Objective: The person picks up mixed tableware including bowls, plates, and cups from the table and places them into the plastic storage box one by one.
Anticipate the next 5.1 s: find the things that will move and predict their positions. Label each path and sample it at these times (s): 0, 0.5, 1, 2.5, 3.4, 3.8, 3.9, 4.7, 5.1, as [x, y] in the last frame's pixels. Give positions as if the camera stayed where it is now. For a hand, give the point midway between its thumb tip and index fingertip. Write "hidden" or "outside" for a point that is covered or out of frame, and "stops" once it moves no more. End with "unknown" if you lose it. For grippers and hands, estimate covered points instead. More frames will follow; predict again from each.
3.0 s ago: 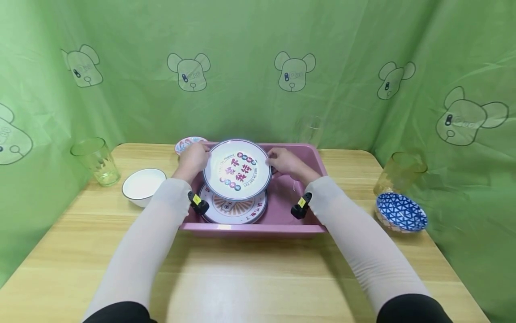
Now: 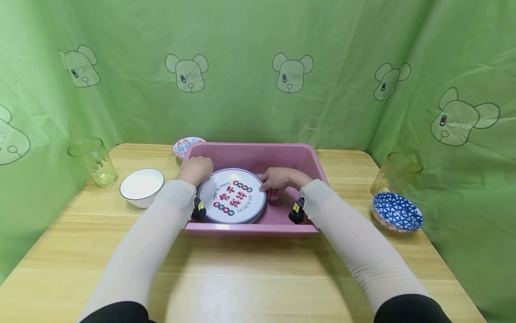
left hand: [220, 173] [220, 171] [221, 171] [183, 148] [136, 165] unknown
right hand: [273, 191] [273, 192] [273, 192] [271, 184] [271, 186] [271, 185] [271, 185] [270, 184] [270, 176]

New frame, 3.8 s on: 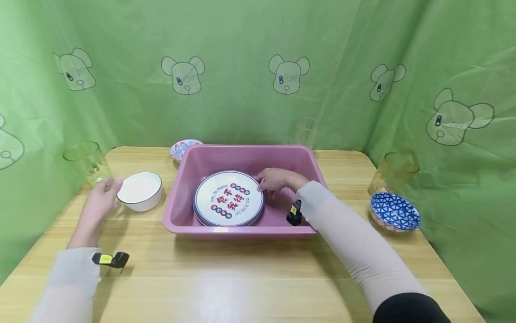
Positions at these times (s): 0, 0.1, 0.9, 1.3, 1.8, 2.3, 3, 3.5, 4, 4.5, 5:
white bowl with dark rim: [139, 191] [139, 191] [140, 191] [139, 191] [133, 184] [132, 165] [156, 148] [178, 143] [203, 143] [224, 149] [236, 153]
right hand: [269, 187] [268, 187] [268, 186] [268, 178] [267, 170] [266, 166] [267, 157] [267, 145] [268, 138] [268, 138] [266, 145]

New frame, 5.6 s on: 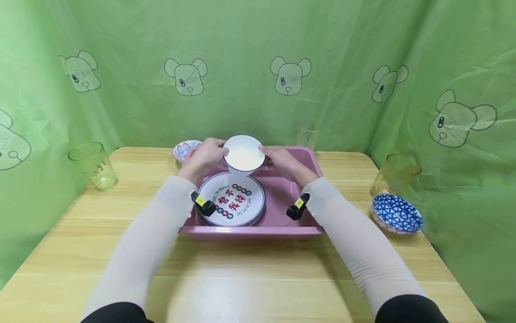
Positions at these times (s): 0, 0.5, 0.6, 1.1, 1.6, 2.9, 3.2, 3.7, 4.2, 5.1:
white bowl with dark rim: [244, 155] [250, 153] [251, 153] [259, 154] [266, 162] [274, 173] [274, 174] [275, 176] stops
left hand: [241, 148] [247, 146] [249, 147] [258, 151] [266, 154] [273, 170] stops
right hand: [270, 150] [275, 148] [277, 147] [286, 148] [294, 154] [304, 168] stops

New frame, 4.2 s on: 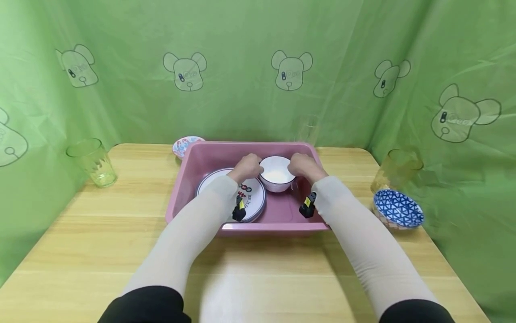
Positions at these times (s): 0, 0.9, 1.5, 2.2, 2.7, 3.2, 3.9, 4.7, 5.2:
left hand: [274, 170] [275, 166] [273, 156] [237, 134] [206, 133] [188, 137] [181, 145] [197, 153] [194, 156]
right hand: [306, 169] [306, 168] [304, 165] [318, 146] [331, 152] [331, 164] [328, 168] [328, 176] [328, 176]

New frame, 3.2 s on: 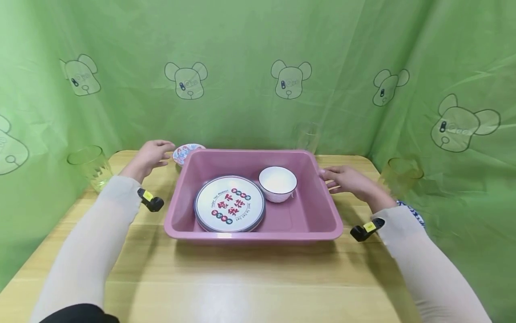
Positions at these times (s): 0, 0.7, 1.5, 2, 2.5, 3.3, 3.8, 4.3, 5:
pink and blue floral bowl: [186, 153] [186, 153] [187, 150] [186, 153] [178, 158] [164, 153] [161, 147] [170, 134] [196, 129]
left hand: [188, 144] [181, 152] [197, 159] [194, 163] [184, 166] [167, 160] [164, 153] [170, 141] [195, 134]
right hand: [331, 172] [328, 176] [328, 184] stops

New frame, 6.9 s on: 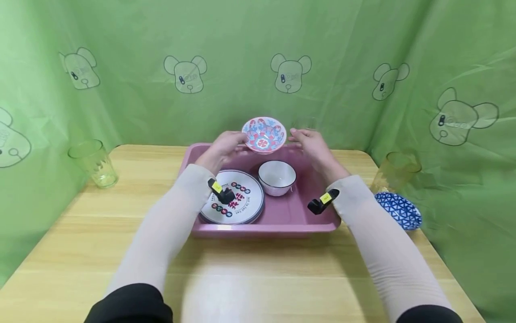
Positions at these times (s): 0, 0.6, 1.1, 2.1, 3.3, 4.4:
pink and blue floral bowl: [264, 135] [270, 148] [273, 156] [275, 165] [276, 173] [276, 173]
left hand: [262, 139] [269, 150] [273, 157] [273, 165] [273, 175] [274, 170]
right hand: [303, 131] [297, 138] [301, 148] [304, 158] [309, 168] [309, 169]

